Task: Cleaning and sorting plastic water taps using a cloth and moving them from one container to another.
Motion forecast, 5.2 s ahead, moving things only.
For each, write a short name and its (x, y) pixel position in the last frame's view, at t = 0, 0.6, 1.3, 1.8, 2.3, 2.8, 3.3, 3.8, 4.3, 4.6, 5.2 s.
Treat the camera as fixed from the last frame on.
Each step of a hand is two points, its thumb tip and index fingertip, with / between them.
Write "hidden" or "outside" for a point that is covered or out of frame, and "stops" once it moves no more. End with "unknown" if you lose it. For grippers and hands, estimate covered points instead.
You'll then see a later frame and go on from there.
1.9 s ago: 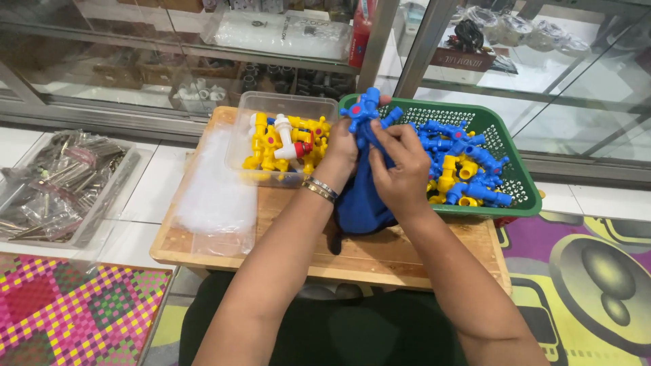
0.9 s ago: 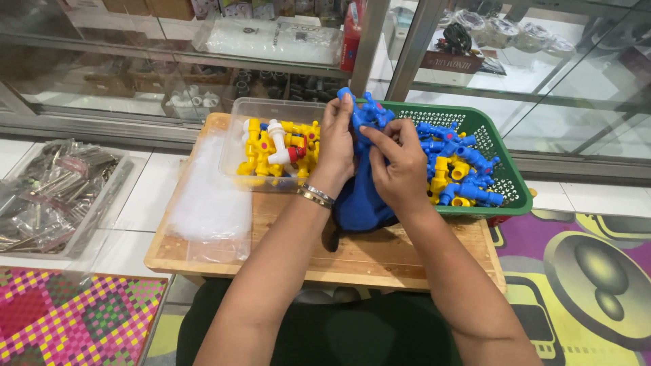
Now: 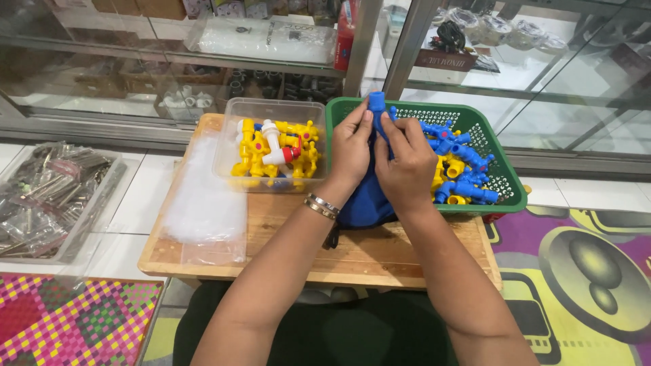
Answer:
blue plastic tap with star handle: (378, 114) (376, 113) (372, 111) (378, 114) (376, 113) (376, 113) (387, 117) (384, 119) (370, 112) (381, 119) (394, 126)
blue cleaning cloth: (366, 195) (365, 195) (372, 192) (382, 190) (383, 189) (387, 189) (388, 185) (387, 185) (403, 168) (409, 165) (395, 175)
left hand: (369, 111)/(371, 95) (369, 116)/(371, 87) (368, 123)/(369, 90) (370, 130)/(370, 89) (368, 130)/(363, 89) (369, 131)/(366, 87) (381, 136)/(382, 92) (391, 132)/(380, 96) (371, 119)/(366, 87) (386, 128)/(385, 92) (392, 135)/(398, 109)
right hand: (385, 129)/(382, 116) (377, 134)/(376, 122) (382, 134)/(377, 124) (387, 133)/(382, 120) (388, 135)/(380, 124) (389, 136)/(381, 127) (399, 120)/(392, 112) (398, 124)/(391, 116) (424, 113)/(425, 100) (444, 101)/(442, 93) (406, 116)/(404, 106)

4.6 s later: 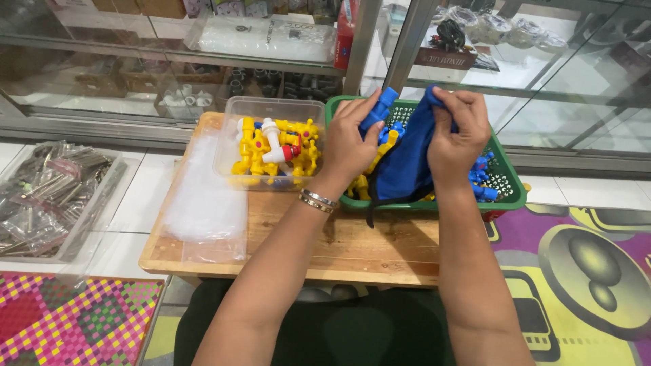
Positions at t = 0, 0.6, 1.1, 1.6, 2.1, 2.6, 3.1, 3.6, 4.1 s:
blue plastic tap with star handle: (375, 115) (388, 122) (385, 119) (386, 119) (388, 120) (366, 111) (385, 134) stops
blue cleaning cloth: (404, 161) (390, 171) (389, 172) (388, 172) (390, 173) (418, 161) (399, 180) stops
left hand: (381, 124)/(379, 88) (387, 131)/(392, 105) (387, 130)/(389, 97) (391, 129)/(390, 99) (393, 126)/(397, 100) (379, 110)/(366, 85) (389, 122)/(391, 109) (391, 122)/(392, 109) (387, 118)/(390, 111)
right hand: (437, 97)/(435, 88) (401, 112)/(398, 102) (402, 111)/(398, 106) (402, 115)/(399, 113) (402, 114)/(401, 112) (450, 93)/(450, 90) (396, 120)/(394, 115) stops

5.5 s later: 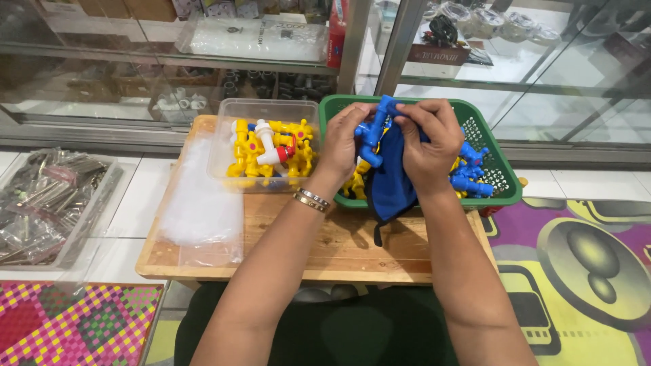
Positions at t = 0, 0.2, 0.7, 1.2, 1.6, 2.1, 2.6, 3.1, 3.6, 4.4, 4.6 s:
blue plastic tap with star handle: (373, 130) (371, 132) (366, 124) (366, 126) (363, 118) (354, 113) (358, 116) (356, 115) (358, 120) (367, 125) (366, 127)
blue cleaning cloth: (392, 177) (387, 182) (382, 189) (385, 189) (381, 191) (403, 163) (379, 185) (375, 187) (378, 187) (392, 187) (400, 185)
left hand: (366, 105)/(376, 106) (361, 104)/(372, 106) (357, 102)/(367, 111) (356, 106)/(370, 110) (353, 101)/(369, 101) (357, 99)/(350, 87) (348, 105)/(346, 98) (347, 104)/(344, 100) (344, 104)/(350, 105) (365, 102)/(372, 120) (358, 96)/(369, 118)
right hand: (398, 110)/(397, 103) (381, 119)/(380, 113) (359, 132)/(361, 129) (365, 127)/(365, 127) (351, 139)/(353, 140) (422, 97)/(423, 94) (366, 127)/(370, 120) (363, 130)/(367, 123) (372, 123)/(376, 119) (376, 127)/(370, 129) (377, 125)/(377, 128)

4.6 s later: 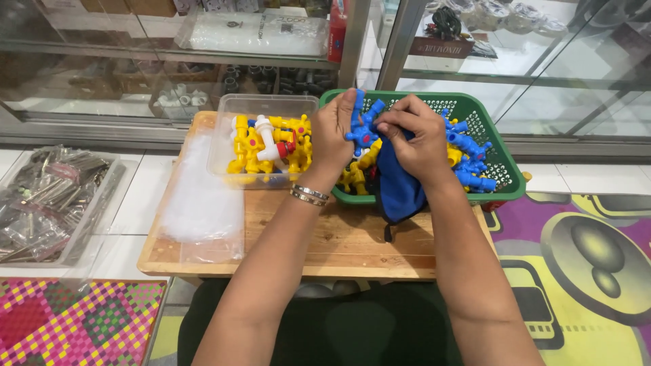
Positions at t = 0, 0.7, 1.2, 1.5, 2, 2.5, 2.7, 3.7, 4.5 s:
blue plastic tap with star handle: (364, 122) (366, 124) (364, 124) (361, 119) (358, 119) (366, 120) (356, 120) (345, 116) (305, 110)
blue cleaning cloth: (399, 181) (389, 180) (390, 180) (388, 174) (382, 181) (384, 178) (385, 167) (377, 181) (352, 176)
left hand: (356, 90)/(368, 113) (358, 94)/(374, 99) (358, 92)/(375, 103) (337, 90)/(352, 105) (340, 91)/(345, 103) (353, 98)/(359, 114) (341, 95)/(354, 117) (332, 87)/(336, 102) (298, 97)/(286, 92)
right hand: (376, 120)/(375, 123) (377, 120)/(375, 114) (375, 126)/(395, 127) (387, 121)/(399, 124) (370, 119)/(367, 116) (380, 111)/(377, 107) (396, 103)/(395, 97) (361, 127)/(367, 118) (320, 129)/(317, 120)

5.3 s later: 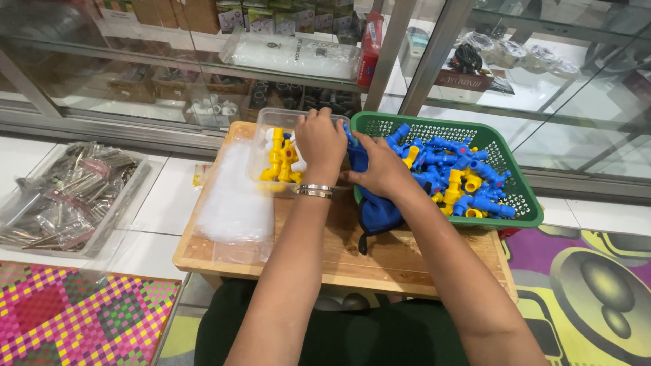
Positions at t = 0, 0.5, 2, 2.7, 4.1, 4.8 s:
blue cleaning cloth: (374, 199) (441, 187) (439, 170) (430, 176) (410, 196) (406, 193)
blue plastic tap with star handle: hidden hidden (408, 138) (395, 135) (394, 138) (388, 135)
left hand: (340, 121)/(328, 112) (382, 125)/(381, 117) (415, 150)/(404, 137) (372, 115)/(394, 143) (383, 126)/(396, 134) (377, 125)/(384, 127)
right hand: (341, 177)/(352, 135) (443, 144)/(442, 124) (441, 125)/(445, 102) (456, 133)/(448, 117) (413, 141)/(408, 136) (407, 139)/(409, 132)

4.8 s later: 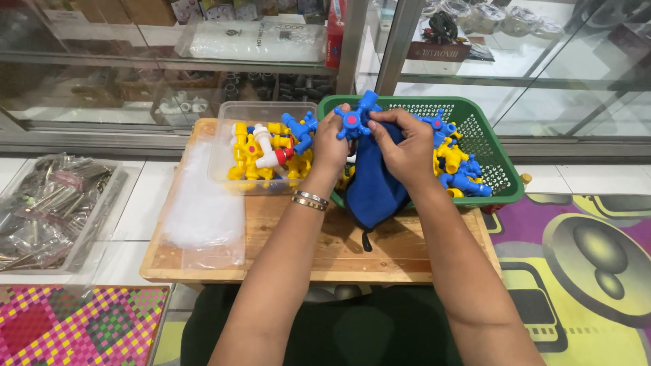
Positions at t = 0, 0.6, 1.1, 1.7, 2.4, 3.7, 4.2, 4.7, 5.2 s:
blue cleaning cloth: (374, 179) (370, 176) (369, 178) (365, 185) (369, 177) (362, 185) (365, 185) (363, 187) (366, 181)
blue plastic tap with star handle: (357, 118) (360, 120) (360, 119) (348, 113) (360, 115) (352, 109) (353, 100) (353, 109) (356, 109)
left hand: (344, 109)/(353, 109) (347, 114)/(358, 109) (343, 115)/(357, 109) (336, 108)/(347, 103) (342, 106)/(364, 119) (341, 111)/(353, 106) (352, 108)/(359, 108) (345, 98)/(366, 115) (350, 103)/(357, 99)
right hand: (370, 121)/(371, 114) (376, 114)/(374, 109) (374, 118)/(374, 112) (357, 130)/(359, 125) (372, 118)/(372, 113) (366, 122)/(363, 115) (350, 130)/(352, 120) (350, 131)/(352, 121) (362, 122)/(362, 114)

